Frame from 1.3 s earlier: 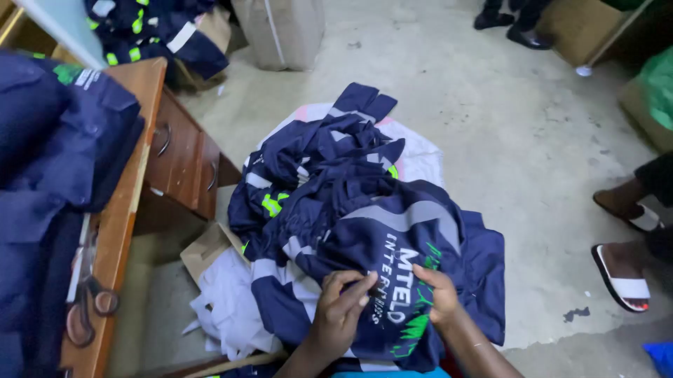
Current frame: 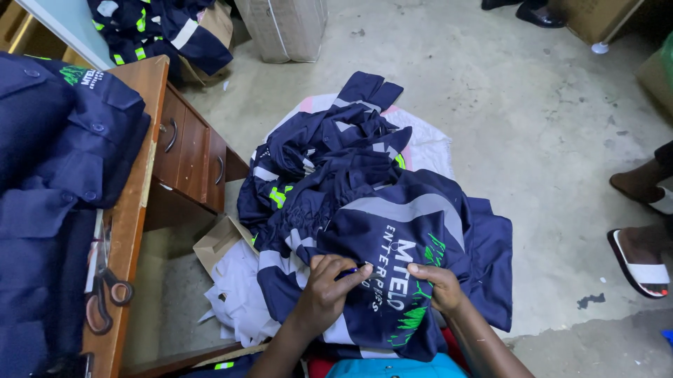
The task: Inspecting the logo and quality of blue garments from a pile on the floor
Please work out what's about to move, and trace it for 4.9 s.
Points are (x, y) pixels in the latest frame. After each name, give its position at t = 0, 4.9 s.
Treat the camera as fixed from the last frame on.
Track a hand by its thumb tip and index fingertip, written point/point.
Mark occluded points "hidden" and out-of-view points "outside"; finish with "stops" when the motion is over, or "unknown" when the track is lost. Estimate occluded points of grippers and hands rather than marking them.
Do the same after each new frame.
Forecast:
left hand: (353, 284)/(372, 268) (340, 278)/(342, 260)

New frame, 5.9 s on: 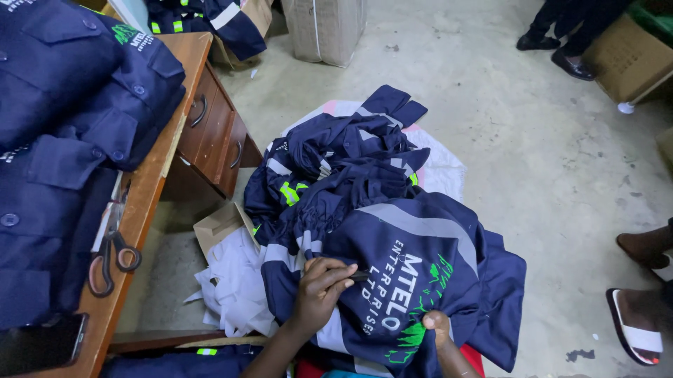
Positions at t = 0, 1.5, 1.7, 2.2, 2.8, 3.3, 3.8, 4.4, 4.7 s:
navy coverall with MTELO logo: (384, 265) (384, 261) (384, 263) (385, 250) (384, 253) stops
small thread snips: (355, 276) (380, 275) (379, 276) (392, 297) (390, 300) (388, 300) (385, 298) (391, 296) (392, 290)
left hand: (352, 283)/(356, 267) (375, 281)/(384, 264) (379, 276)/(387, 268) (385, 307)/(396, 286) (381, 308)/(390, 287) (382, 309)/(391, 287) (385, 304)/(394, 292) (383, 303)/(394, 289) (389, 298)/(396, 279)
right hand: (432, 370)/(427, 373) (417, 325)/(409, 322) (419, 327)/(409, 324) (420, 304)/(410, 297) (418, 307)/(408, 300) (417, 309)/(408, 302) (415, 310)/(406, 302) (414, 314)/(405, 305) (413, 319)/(411, 297)

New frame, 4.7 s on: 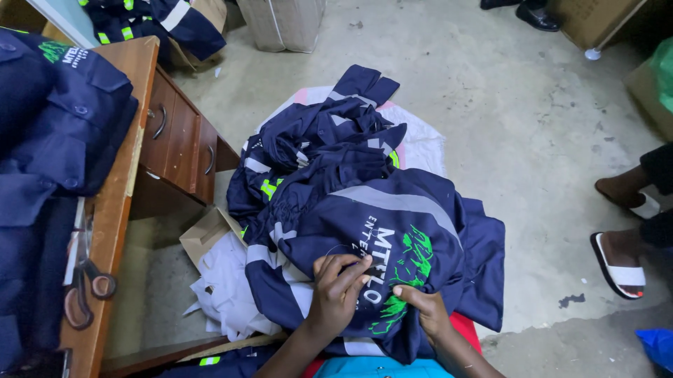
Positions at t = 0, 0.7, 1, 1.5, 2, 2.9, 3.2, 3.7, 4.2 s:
small thread snips: (368, 270) (371, 270) (370, 268) (371, 268) (370, 261) (372, 259) (371, 256) (356, 257) (360, 258)
left hand: (367, 278)/(371, 258) (368, 279)/(374, 261) (364, 277)/(373, 263) (365, 272)/(375, 258) (371, 269)/(372, 249) (364, 265)/(374, 251) (366, 262)/(373, 247) (353, 264)/(356, 246) (356, 266)/(361, 256)
right hand: (398, 294)/(394, 273) (394, 293)/(392, 272) (396, 293)/(391, 283) (396, 295)/(394, 276) (397, 301)/(395, 289) (398, 299)/(396, 287) (399, 299)/(396, 285) (408, 303)/(400, 299) (406, 311)/(398, 306)

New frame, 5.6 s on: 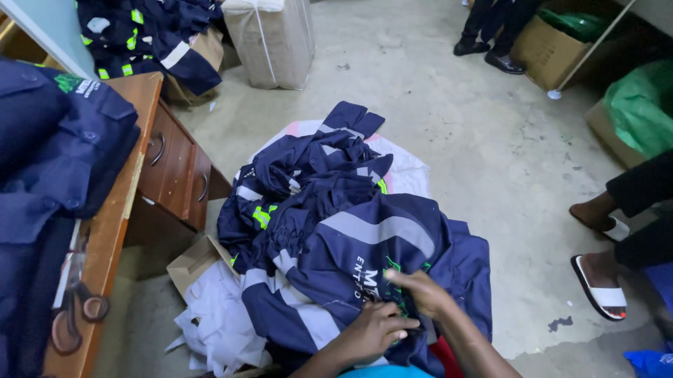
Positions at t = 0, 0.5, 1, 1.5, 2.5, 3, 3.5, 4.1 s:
small thread snips: hidden (375, 305) (341, 281) (351, 286) (358, 291) (372, 295) stops
left hand: (402, 335)/(416, 327) (371, 313)/(380, 296) (348, 293)/(356, 275) (360, 295)/(367, 281) (356, 301)/(356, 277) (370, 305)/(373, 283) (364, 304)/(368, 281) (366, 304)/(366, 285)
right hand: (391, 276)/(397, 292) (401, 301)/(394, 297) (397, 310)/(393, 304) (395, 311)/(388, 308) (395, 303)/(388, 300) (393, 307)/(387, 301) stops

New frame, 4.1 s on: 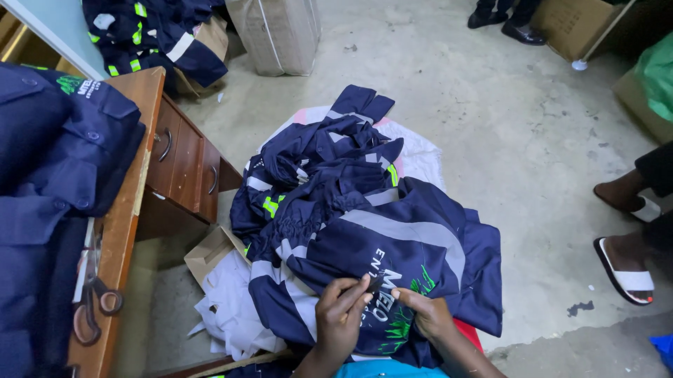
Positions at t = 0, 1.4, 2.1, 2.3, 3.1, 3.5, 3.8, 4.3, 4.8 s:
small thread snips: (373, 285) (367, 276) (354, 271) (351, 255) hidden hidden hidden (398, 255) (398, 253)
left hand: (368, 296)/(368, 277) (361, 282)/(372, 265) (355, 278)/(365, 262) (352, 265)/(356, 248) (348, 273)/(356, 265) (353, 258)/(345, 223) (396, 306)/(423, 284) (396, 267)/(397, 238) (396, 262)/(399, 242)
right hand: (402, 299)/(396, 292) (396, 312)/(394, 309) (394, 308)/(392, 305) (402, 294)/(397, 294) (402, 296)/(393, 281) (396, 299)/(384, 277) (433, 245)/(409, 249) (425, 256)/(410, 257) (419, 263)/(412, 256)

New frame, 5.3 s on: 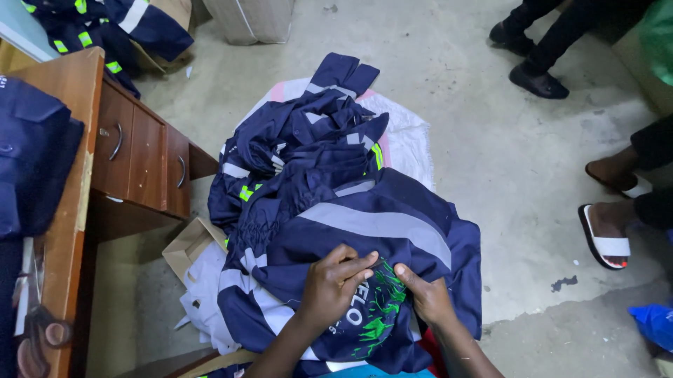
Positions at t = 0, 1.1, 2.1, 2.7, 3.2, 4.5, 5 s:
navy coverall with MTELO logo: (347, 252) (340, 256) (361, 269) (360, 272) (355, 259) (346, 255) (322, 226)
small thread snips: (371, 266) (327, 370) (273, 256) (279, 289) (287, 183) hidden (8, 163)
left hand: (369, 274)/(375, 255) outside (278, 260)/(279, 235) (293, 294)/(312, 297) (284, 186)/(283, 173) unknown
right hand: (400, 269)/(397, 252) (391, 329)/(376, 303) (488, 317)/(478, 296) (354, 244)/(352, 211) (365, 302)/(357, 264) (414, 220)/(409, 212) (466, 276)/(447, 255)

